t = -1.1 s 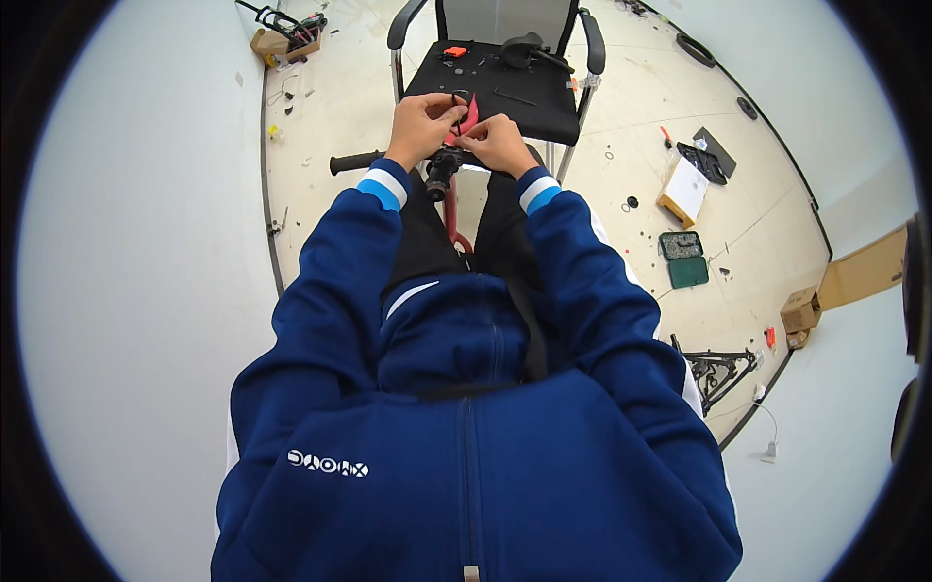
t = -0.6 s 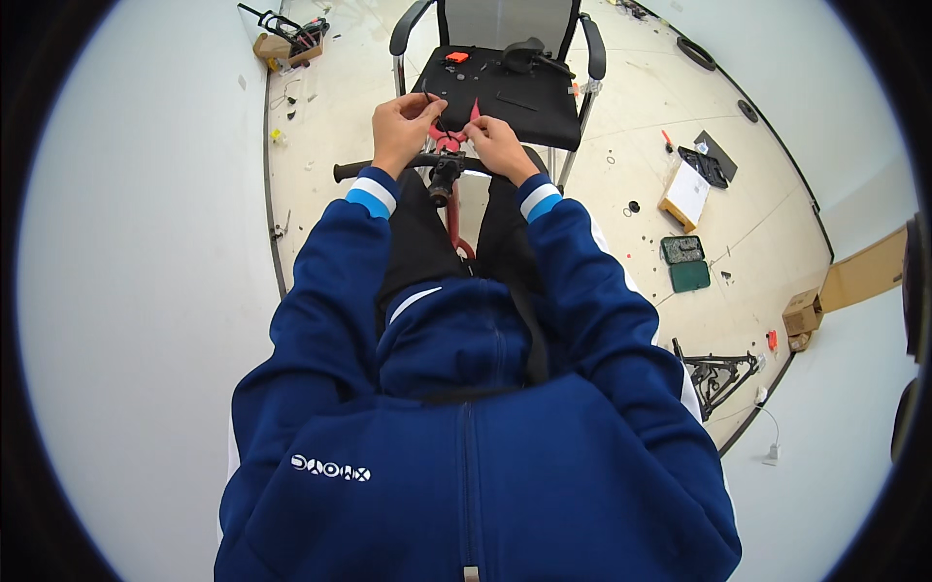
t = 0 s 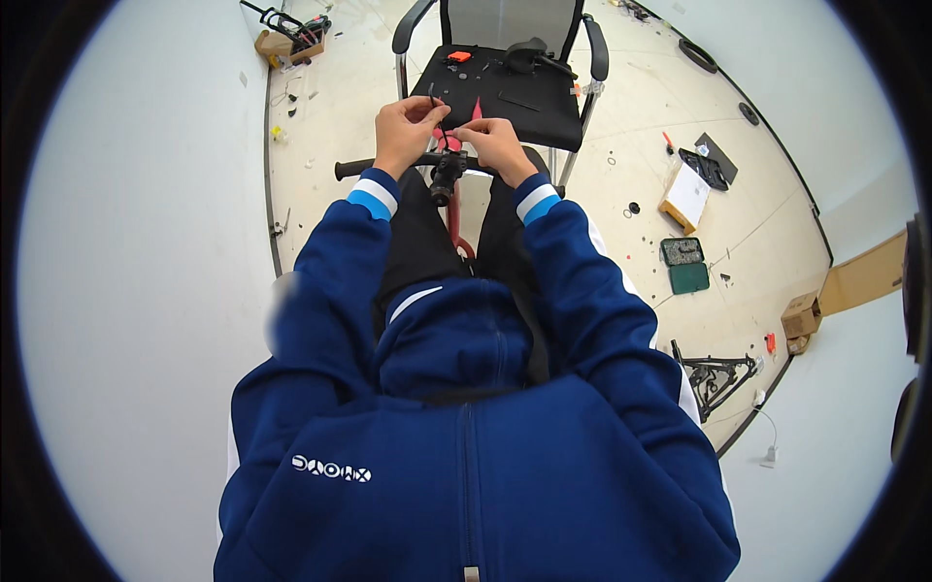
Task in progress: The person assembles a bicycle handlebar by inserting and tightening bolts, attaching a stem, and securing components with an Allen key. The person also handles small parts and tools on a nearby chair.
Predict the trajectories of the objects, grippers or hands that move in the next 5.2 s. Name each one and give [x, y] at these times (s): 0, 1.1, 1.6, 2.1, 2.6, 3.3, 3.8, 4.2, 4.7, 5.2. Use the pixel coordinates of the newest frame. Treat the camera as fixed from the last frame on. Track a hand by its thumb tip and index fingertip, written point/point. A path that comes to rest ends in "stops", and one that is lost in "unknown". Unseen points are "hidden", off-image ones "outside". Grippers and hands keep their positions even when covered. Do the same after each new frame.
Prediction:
small black Allen key: [438, 113] [455, 106] [461, 99] [469, 93] [467, 101] [465, 101] [424, 115] [416, 123] [418, 152] [400, 160]
small stem bolt: hidden hidden hidden hidden hidden hidden hidden hidden [511, 122] [533, 100]
left hand: [443, 107]/[441, 105] [458, 110]/[453, 101] [465, 114]/[467, 103] [466, 109]/[468, 98] [465, 107]/[464, 99] [464, 112]/[464, 104] [419, 102]/[419, 100] [422, 134]/[416, 132] [420, 155]/[414, 150] [405, 169]/[402, 159]
right hand: [457, 131]/[458, 135] [445, 135]/[457, 131] [450, 135]/[456, 138] [451, 132]/[458, 134] [448, 139]/[456, 133] [448, 132]/[454, 130] [442, 140]/[457, 141] [448, 138]/[454, 134] [497, 109]/[511, 119] [532, 100]/[534, 101]

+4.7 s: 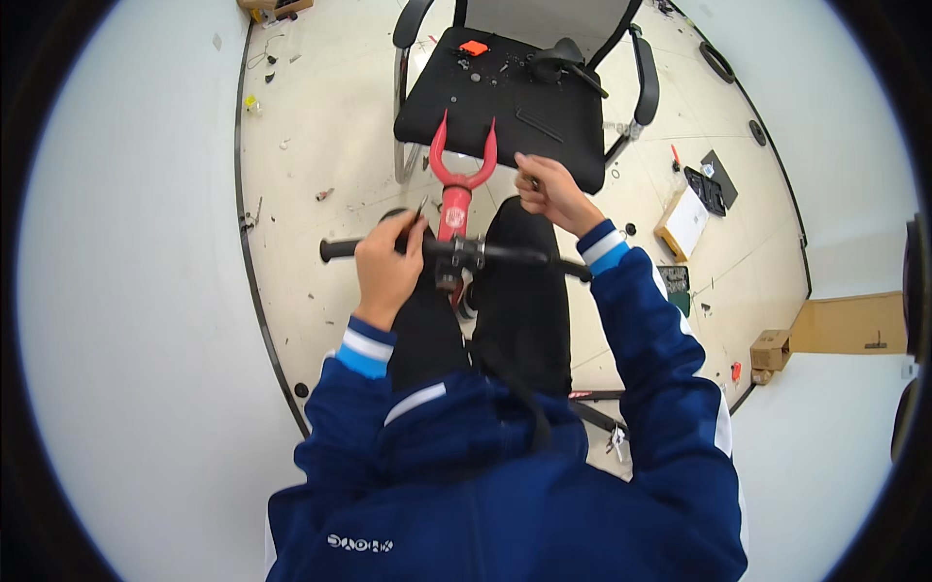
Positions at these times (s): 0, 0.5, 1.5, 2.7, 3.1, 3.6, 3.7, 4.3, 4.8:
black bicycle handlebar: [466, 252] [461, 249] [461, 259] [520, 367] [486, 347] [477, 349] [480, 349] [471, 342] [433, 416]
small black Allen key: [417, 217] [395, 229] [383, 209] hidden hidden hidden hidden hidden [323, 389]
black stem clamp plate: [467, 253] [467, 253] [467, 253] [519, 355] hidden hidden hidden [642, 359] [596, 367]
small stem bolt: [532, 180] [549, 117] hidden hidden hidden hidden hidden hidden hidden
left hand: [419, 222]/[411, 214] [400, 242]/[397, 230] [391, 209]/[391, 208] [445, 303]/[393, 308] [410, 278]/[382, 295] [409, 292]/[390, 301] [408, 291]/[391, 299] [366, 290]/[338, 322] [279, 325]/[285, 379]
right hand: [518, 161]/[532, 176] [548, 118]/[550, 117] [519, 283]/[533, 264] [571, 352]/[587, 332] [473, 333]/[494, 305] [484, 323]/[496, 300] [487, 324]/[498, 304] [648, 318]/[659, 326] [601, 316]/[595, 342]

